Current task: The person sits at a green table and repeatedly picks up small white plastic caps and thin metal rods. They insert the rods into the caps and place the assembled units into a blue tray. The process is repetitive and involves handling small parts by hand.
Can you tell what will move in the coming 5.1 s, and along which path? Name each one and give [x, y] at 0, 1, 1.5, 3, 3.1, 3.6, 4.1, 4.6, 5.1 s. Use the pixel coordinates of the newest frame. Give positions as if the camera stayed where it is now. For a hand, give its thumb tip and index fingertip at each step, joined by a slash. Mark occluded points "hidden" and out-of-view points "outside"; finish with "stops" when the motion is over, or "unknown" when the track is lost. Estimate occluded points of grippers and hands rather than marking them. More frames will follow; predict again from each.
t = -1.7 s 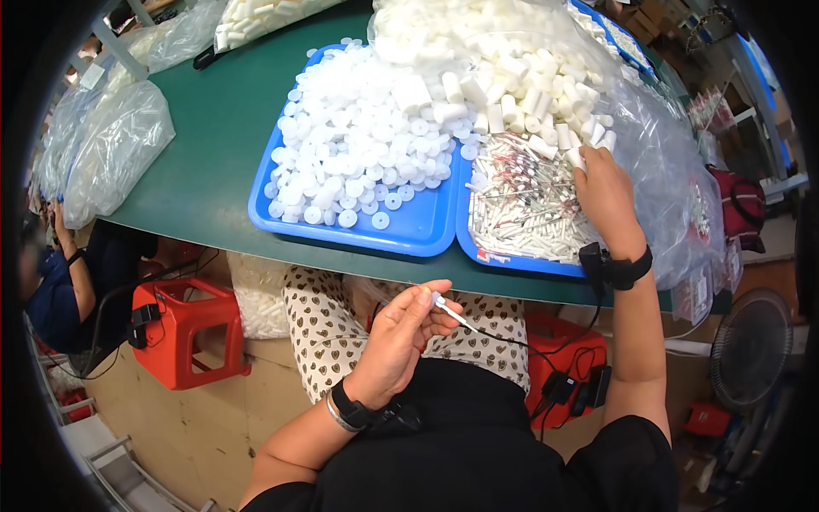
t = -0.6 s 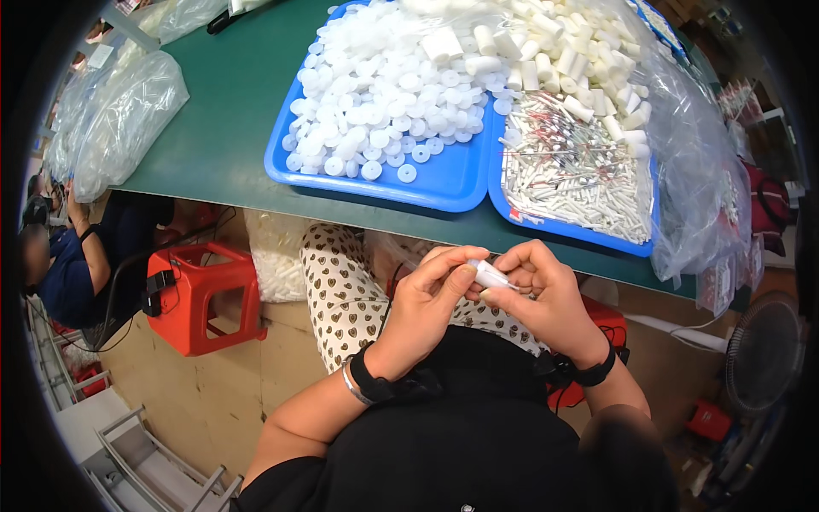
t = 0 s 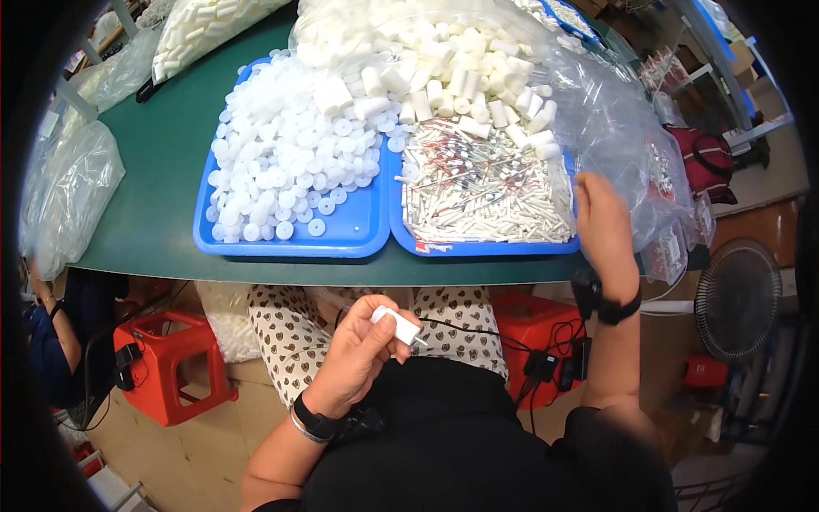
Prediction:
white plastic cap with thin rod attached: [383, 315] [346, 315] [352, 326] [370, 317] [374, 321] [373, 315] hidden hidden hidden
white foam cylinder: [403, 328] [373, 313] [377, 318] [384, 318] [385, 322] [380, 317] hidden hidden hidden
left hand: [391, 318]/[400, 307] [359, 304]/[368, 302] [373, 319]/[372, 309] [361, 301]/[393, 287] [360, 303]/[394, 289] [353, 297]/[388, 287] [361, 307]/[382, 307] [332, 235]/[329, 220] [330, 222]/[331, 206]
right hand: [576, 190]/[576, 183] [404, 330]/[405, 304] [403, 330]/[406, 309] [381, 330]/[377, 307] [382, 330]/[377, 311] [383, 321]/[377, 325] [380, 304]/[391, 292] [485, 206]/[477, 199] [489, 209]/[488, 198]

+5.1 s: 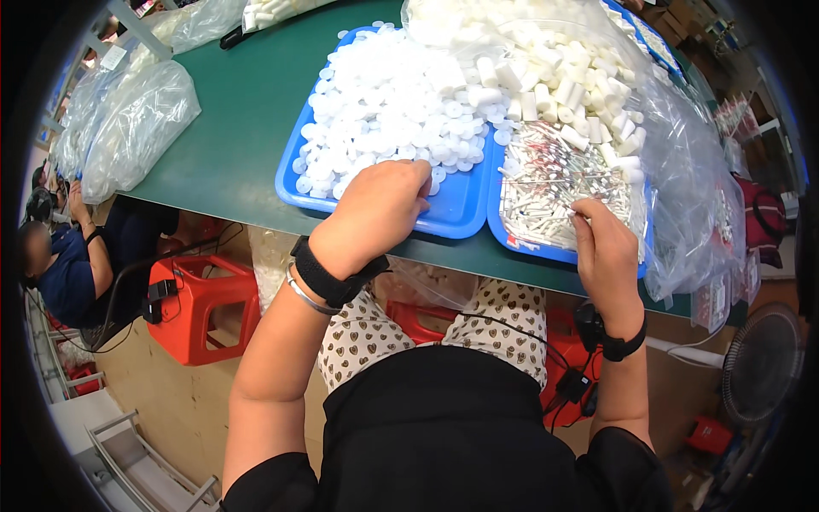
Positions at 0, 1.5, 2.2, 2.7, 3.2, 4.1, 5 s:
round white plastic cap: hidden [465, 258] [476, 266] [465, 261] [459, 264] [444, 246] [472, 261]
thin metal rod with wires: hidden [496, 262] [485, 268] [492, 273] [484, 275] [470, 256] [485, 265]
left hand: [422, 198]/[425, 184] [452, 252]/[466, 246] [460, 266]/[481, 257] [451, 260]/[469, 250] [446, 258]/[465, 245] [430, 244]/[449, 226] [463, 262]/[480, 241]
right hand: [576, 219]/[578, 209] [517, 270]/[517, 257] [492, 278]/[494, 276] [513, 217]/[512, 209] [518, 194]/[517, 186] [503, 270]/[506, 260] [499, 262]/[491, 262]

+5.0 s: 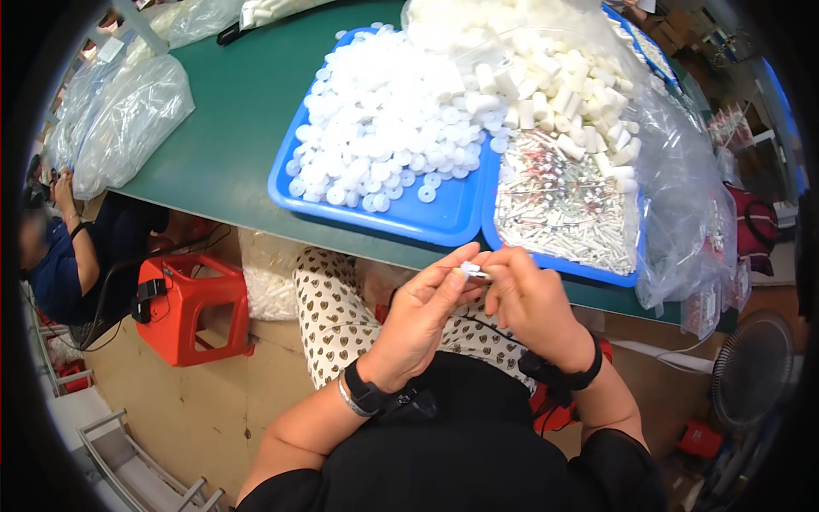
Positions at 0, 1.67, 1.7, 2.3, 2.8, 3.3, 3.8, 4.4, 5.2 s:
round white plastic cap: [465, 269] [472, 301] [471, 302] [452, 297] [435, 292] [431, 292] [448, 313] [439, 307] [428, 299]
white foam cylinder: hidden [485, 320] [485, 320] [468, 315] [462, 306] [459, 295] [459, 310] [447, 314] [443, 306]
left hand: [456, 270]/[472, 249] [464, 298]/[483, 294] [466, 301]/[485, 296] [454, 290]/[469, 298] [450, 286]/[463, 295] [454, 287]/[460, 286] [476, 312]/[489, 277] [435, 289]/[468, 278] [414, 283]/[455, 278]
right hand: [492, 270]/[484, 269] [495, 314]/[490, 305] [497, 314]/[491, 305] [651, 251]/[658, 251] [622, 252]/[626, 238] [481, 317]/[486, 291] [462, 324]/[464, 302] [447, 319]/[449, 300] [437, 317]/[440, 300]

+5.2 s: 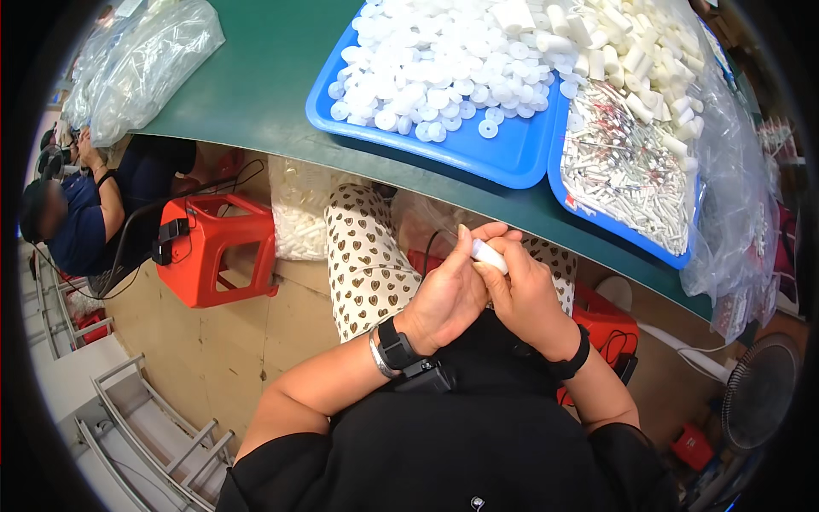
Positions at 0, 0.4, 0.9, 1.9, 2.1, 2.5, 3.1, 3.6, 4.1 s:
thin metal rod with wires: hidden hidden hidden hidden hidden [554, 248] [538, 249] [538, 250] [526, 246]
left hand: [463, 227]/[507, 228] [461, 231]/[498, 233] [474, 238]/[505, 243] [497, 145]/[502, 127] [490, 134]/[495, 119] [499, 210]/[521, 209] [487, 219]/[510, 213] [501, 235]/[510, 219] [506, 238]/[530, 236]
right hand: [484, 268]/[489, 249] [491, 252]/[477, 268] [477, 273]/[483, 261] [619, 196]/[624, 195] [620, 192]/[626, 191] [556, 258]/[569, 245] [552, 259]/[559, 259] [552, 261]/[560, 258] [530, 256]/[533, 254]

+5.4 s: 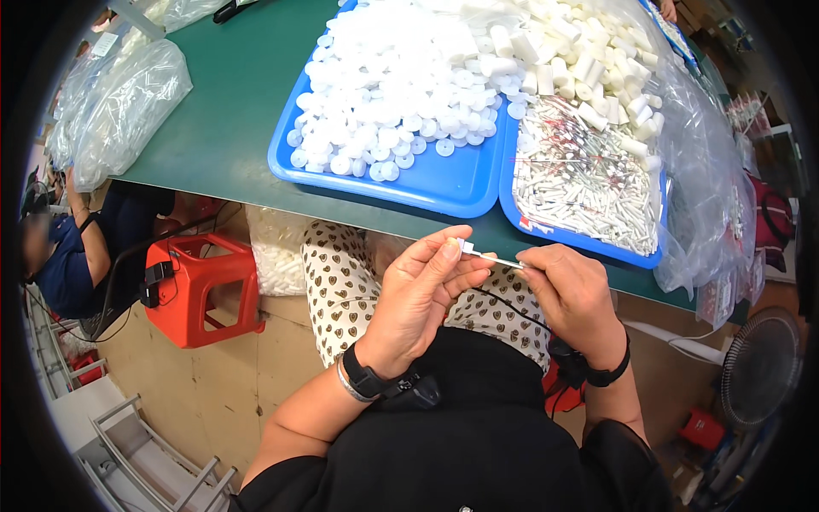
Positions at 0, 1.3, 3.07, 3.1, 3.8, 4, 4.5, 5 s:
round white plastic cap: [458, 244] [482, 265] [465, 274] [467, 275] [449, 266] [458, 266] [464, 291] [460, 287]
thin metal rod with wires: [489, 257] [503, 288] [508, 308] [510, 310] [498, 291] [511, 283] hidden hidden
white foam cylinder: hidden hidden [490, 292] [492, 294] [480, 281] [488, 276] [478, 289] [469, 287]
left hand: [448, 243]/[468, 230] [472, 264]/[492, 249] [482, 281]/[485, 273] [483, 280]/[488, 276] [469, 258]/[477, 267] [474, 255]/[483, 264] [497, 298]/[508, 263] [487, 285]/[502, 249]
right hand: [524, 273]/[529, 260] [608, 178]/[607, 166] [665, 198]/[666, 193] [673, 194]/[676, 189] [623, 229]/[627, 206] [532, 301]/[532, 272] [489, 302]/[484, 280] [476, 299]/[471, 280]

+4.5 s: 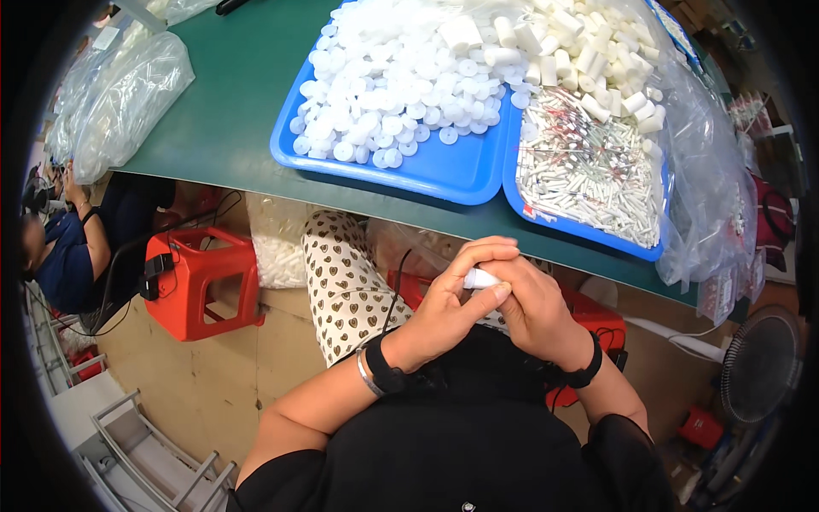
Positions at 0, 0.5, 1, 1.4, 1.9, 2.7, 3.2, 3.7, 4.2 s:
round white plastic cap: [467, 279] [463, 276] [464, 270] [451, 269] [448, 270] [443, 272] [454, 253] [457, 265] [454, 267]
white foam cylinder: [481, 278] [472, 275] [479, 273] [464, 272] [456, 272] [459, 282] [464, 263] [470, 276] [469, 277]
left hand: [500, 287]/[511, 251] [490, 273]/[505, 238] [458, 249]/[493, 235] [445, 246]/[482, 238] [434, 246]/[478, 243] [425, 241]/[474, 246] [424, 247]/[459, 256] [441, 253]/[473, 255] [432, 248]/[468, 243]
right hand: [492, 291]/[488, 268] [479, 289]/[474, 268] [477, 285]/[480, 259] [460, 286]/[466, 259] [457, 282]/[463, 260] [467, 264]/[447, 293] [467, 252]/[456, 273] [476, 258]/[459, 285] [474, 262]/[462, 288]

